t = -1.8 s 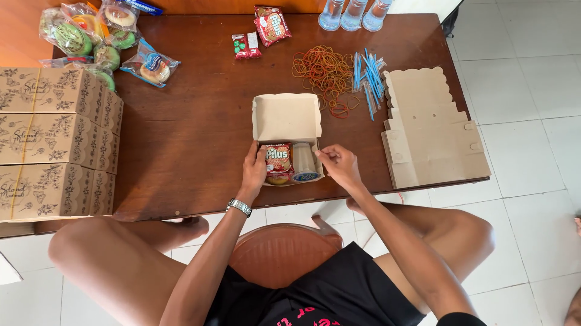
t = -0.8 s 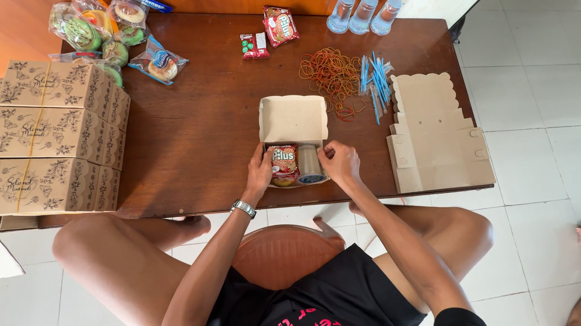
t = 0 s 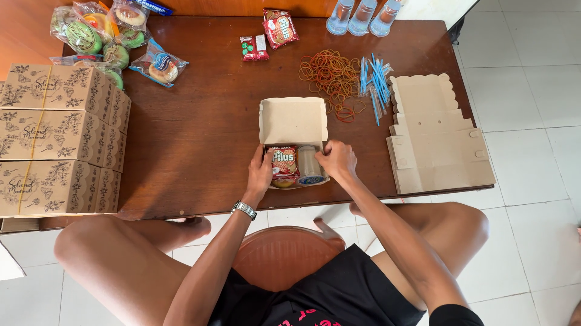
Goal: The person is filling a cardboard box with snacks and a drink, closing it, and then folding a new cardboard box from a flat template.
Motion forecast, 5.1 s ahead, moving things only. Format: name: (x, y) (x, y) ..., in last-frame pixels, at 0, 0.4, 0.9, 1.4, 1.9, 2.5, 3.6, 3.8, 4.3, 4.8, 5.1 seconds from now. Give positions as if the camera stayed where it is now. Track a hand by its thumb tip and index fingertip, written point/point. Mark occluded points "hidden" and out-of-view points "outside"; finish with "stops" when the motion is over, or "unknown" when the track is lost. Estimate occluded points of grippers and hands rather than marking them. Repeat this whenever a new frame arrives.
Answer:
wrapped blue straw: (376, 108) (376, 108) (376, 108) (376, 108) (376, 108) (376, 108) (376, 108) (376, 108) (374, 107) (370, 90) (300, 157)
left hand: (271, 150)/(263, 145) (271, 151)/(264, 146) (271, 149)/(264, 145) (272, 149)/(263, 145) (271, 149)/(264, 145) (270, 149)/(263, 146) (268, 146)/(263, 145) (266, 142)/(261, 142) (273, 151)/(270, 150) (267, 141)/(267, 141) (258, 139)/(264, 138)
right hand: (320, 155)/(324, 157) (319, 155)/(324, 157) (318, 156)/(326, 159) (325, 176)/(331, 181) (324, 173)/(332, 179) (319, 151)/(324, 156) (314, 153)/(329, 161) (342, 137)/(348, 138) (372, 123)/(375, 124) (370, 110)/(378, 102) (315, 161)/(310, 158)

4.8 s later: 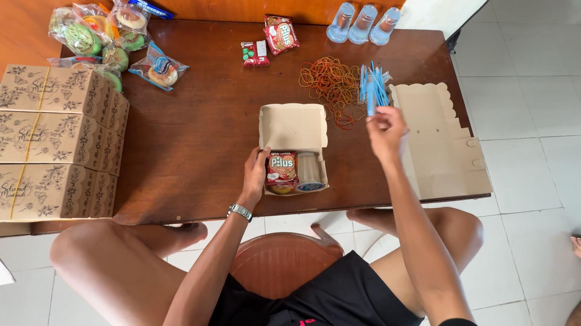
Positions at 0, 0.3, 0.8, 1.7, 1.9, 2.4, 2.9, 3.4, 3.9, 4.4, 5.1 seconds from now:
floral printed cardboard snack box: (294, 152) (295, 152) (295, 152) (298, 163) (300, 167) (298, 172) stops
wrapped blue straw: (370, 99) (299, 165) (296, 172) (296, 172) (296, 172) hidden hidden hidden hidden hidden hidden
left hand: (266, 149)/(266, 148) (257, 147)/(263, 145) (261, 145)/(265, 143) (267, 156)/(266, 142) (266, 168)/(271, 148) (262, 181)/(275, 163) (269, 190)/(273, 174) (276, 202)/(274, 174) (278, 201)/(276, 175) (279, 200)/(276, 176) (272, 196)/(277, 178)
right hand: (369, 119)/(378, 111) (314, 170)/(309, 167) (313, 163)/(311, 157) (336, 152)/(335, 142) (337, 157)/(329, 127) (336, 185)/(321, 163) (331, 187)/(327, 171) (327, 193)/(325, 163) (324, 193)/(332, 167) (323, 191)/(328, 165) (325, 189)/(323, 174)

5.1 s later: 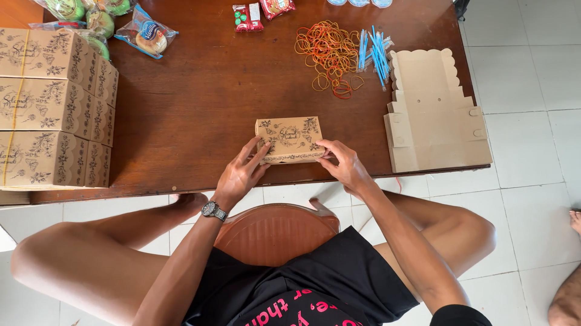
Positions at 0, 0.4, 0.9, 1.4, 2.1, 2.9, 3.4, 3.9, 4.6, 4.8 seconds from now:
left hand: (266, 166)/(270, 147) (268, 164)/(270, 146) (279, 160)/(280, 144) (278, 161)/(279, 146) (296, 162)/(299, 147) (300, 163)/(309, 149) (299, 165)/(306, 150) (289, 161)/(291, 142) stops
right hand: (320, 159)/(318, 143) (320, 159)/(318, 142) (315, 160)/(318, 142) (309, 160)/(320, 141) (313, 160)/(326, 139) (315, 160)/(328, 144) (317, 160)/(322, 138) (310, 162)/(311, 142) stops

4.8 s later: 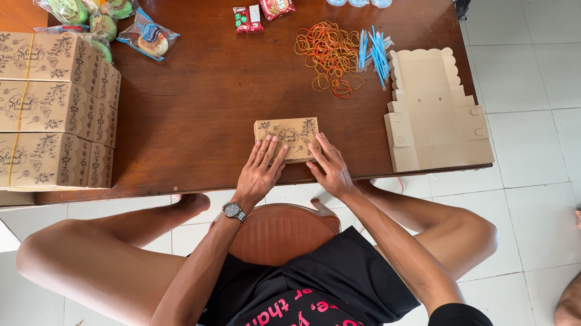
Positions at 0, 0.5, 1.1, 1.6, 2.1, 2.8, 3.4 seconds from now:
left hand: (284, 162)/(288, 145) (284, 164)/(285, 142) (254, 145)/(255, 123) (285, 149)/(254, 121) (275, 146)/(255, 122) (258, 146)/(250, 127) (257, 147)/(251, 127)
right hand: (307, 162)/(308, 145) (310, 165)/(313, 142) (324, 140)/(320, 118) (305, 142)/(317, 120) (303, 142)/(316, 120) (314, 140)/(317, 122) (314, 141)/(318, 123)

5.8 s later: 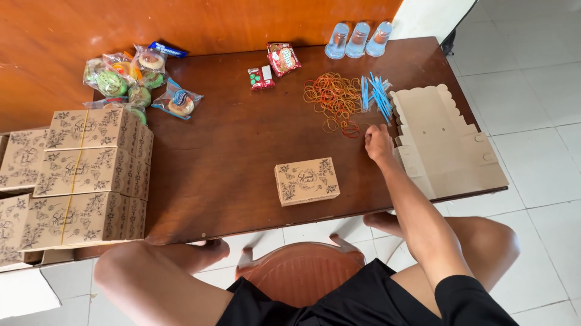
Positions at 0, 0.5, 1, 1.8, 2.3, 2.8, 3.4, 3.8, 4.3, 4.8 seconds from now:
yellow rubber band: (366, 129) (364, 132) (367, 132) (315, 205) (327, 217) (343, 185) (338, 183) (338, 183) (348, 187) (351, 183)
right hand: (367, 136)/(368, 136) (369, 142)/(368, 134) (372, 134)/(372, 135) (333, 185)/(329, 182) (326, 206)/(314, 203) (332, 177)/(340, 169) (330, 175)/(339, 170) (329, 175)/(338, 170) (343, 158)/(340, 164) (336, 166)/(341, 166)

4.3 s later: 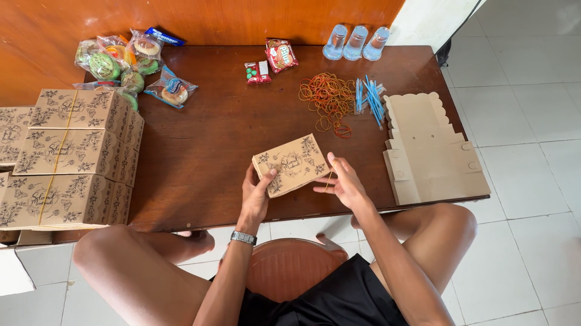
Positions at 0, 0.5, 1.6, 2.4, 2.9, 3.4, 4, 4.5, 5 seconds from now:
floral printed cardboard snack box: (291, 166) (298, 172) (296, 249) (291, 211) (297, 205) (302, 199) (302, 199) (301, 197) (303, 190)
yellow rubber band: (329, 178) (328, 175) (296, 214) (293, 183) (299, 186) (303, 192) (303, 192) (303, 190) (305, 183)
left hand: (278, 169)/(260, 159) (287, 178)/(268, 165) (291, 212)/(282, 212) (281, 174)/(268, 186) (289, 185)/(274, 194) (291, 193)/(276, 198) (277, 187)/(278, 191) (275, 182)/(277, 188) (296, 193)/(290, 164)
right hand: (330, 154)/(327, 161) (323, 161)/(328, 162) (299, 237)/(288, 213) (308, 186)/(301, 176) (313, 180)/(310, 170) (321, 174)/(317, 164) (323, 174)/(318, 165) (324, 173)/(319, 164) (324, 162)/(319, 159)

